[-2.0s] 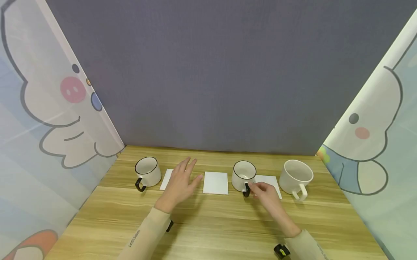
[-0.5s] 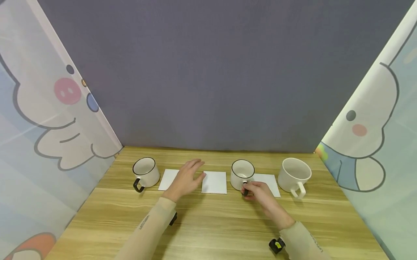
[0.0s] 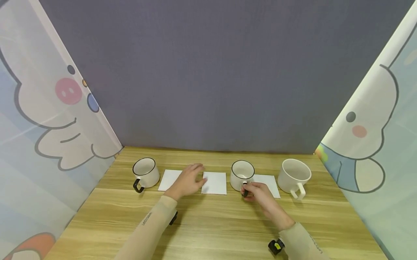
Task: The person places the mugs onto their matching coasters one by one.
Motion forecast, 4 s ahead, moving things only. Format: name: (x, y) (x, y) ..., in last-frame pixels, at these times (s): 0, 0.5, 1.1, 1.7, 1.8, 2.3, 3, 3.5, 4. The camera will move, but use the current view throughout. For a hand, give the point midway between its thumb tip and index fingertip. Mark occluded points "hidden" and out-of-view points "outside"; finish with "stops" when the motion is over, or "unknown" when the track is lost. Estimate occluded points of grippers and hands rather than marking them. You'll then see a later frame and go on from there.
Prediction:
white mug with black rim and handle: (242, 176) (242, 176) (242, 176) (242, 176) (241, 176) (241, 175) (241, 173) (241, 170) (236, 168)
left hand: (205, 177) (204, 185) (202, 189) stops
right hand: (244, 192) (244, 191) (243, 191) (242, 191) (241, 191) (241, 192) (240, 189) (239, 187) (234, 185)

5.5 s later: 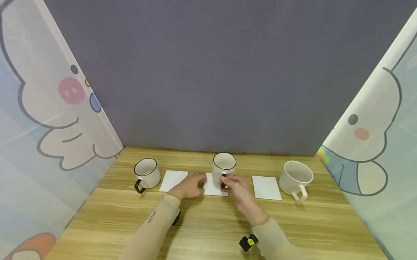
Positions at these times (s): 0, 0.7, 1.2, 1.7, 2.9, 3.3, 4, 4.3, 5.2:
right hand: (220, 183) (215, 184) (213, 188) (212, 190) (230, 187) (239, 182) (260, 175) (274, 172) (303, 182)

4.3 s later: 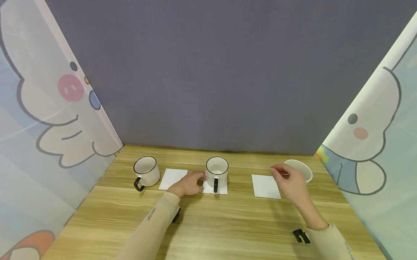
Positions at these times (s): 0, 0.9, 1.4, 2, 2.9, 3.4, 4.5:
left hand: (203, 189) (202, 188) (203, 188) (203, 188) (203, 189) (203, 182) (217, 163)
right hand: (274, 171) (302, 181) (310, 189) (306, 192) (302, 193) stops

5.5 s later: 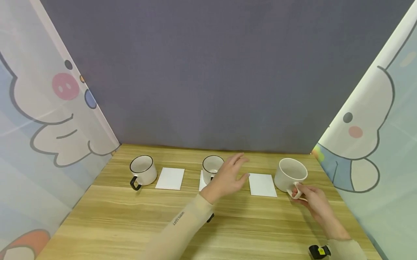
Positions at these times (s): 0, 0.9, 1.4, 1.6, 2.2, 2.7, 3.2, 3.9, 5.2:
large cream mug: (291, 176) (290, 175) (291, 176) (291, 176) (290, 176) (290, 174) (290, 174) (290, 173) (274, 172)
left hand: (250, 169) (256, 174) (256, 186) (255, 190) (253, 193) stops
right hand: (297, 192) (297, 191) (298, 192) (297, 191) (297, 191) (298, 190) (298, 189) (295, 188) (277, 187)

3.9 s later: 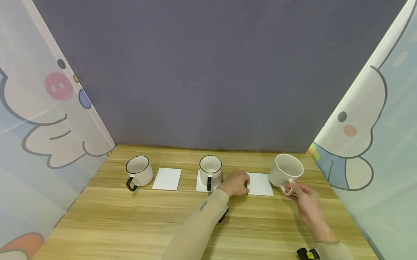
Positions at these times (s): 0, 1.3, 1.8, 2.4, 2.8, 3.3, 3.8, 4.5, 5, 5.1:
large cream mug: (286, 172) (271, 171) (265, 172) stops
left hand: (250, 193) (249, 192) (250, 192) (249, 193) (249, 192) (248, 184) (249, 181) (237, 169) (225, 164) (222, 163)
right hand: (291, 187) (274, 186) (269, 185) (266, 189) stops

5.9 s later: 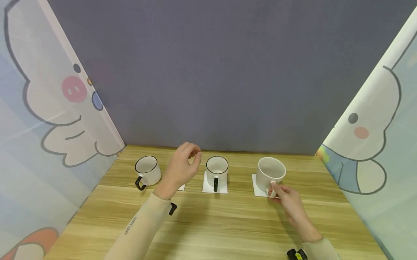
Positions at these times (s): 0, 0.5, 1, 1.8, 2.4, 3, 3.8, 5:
left hand: (198, 156) (179, 157) (161, 160) (139, 165) (130, 173) (134, 182) stops

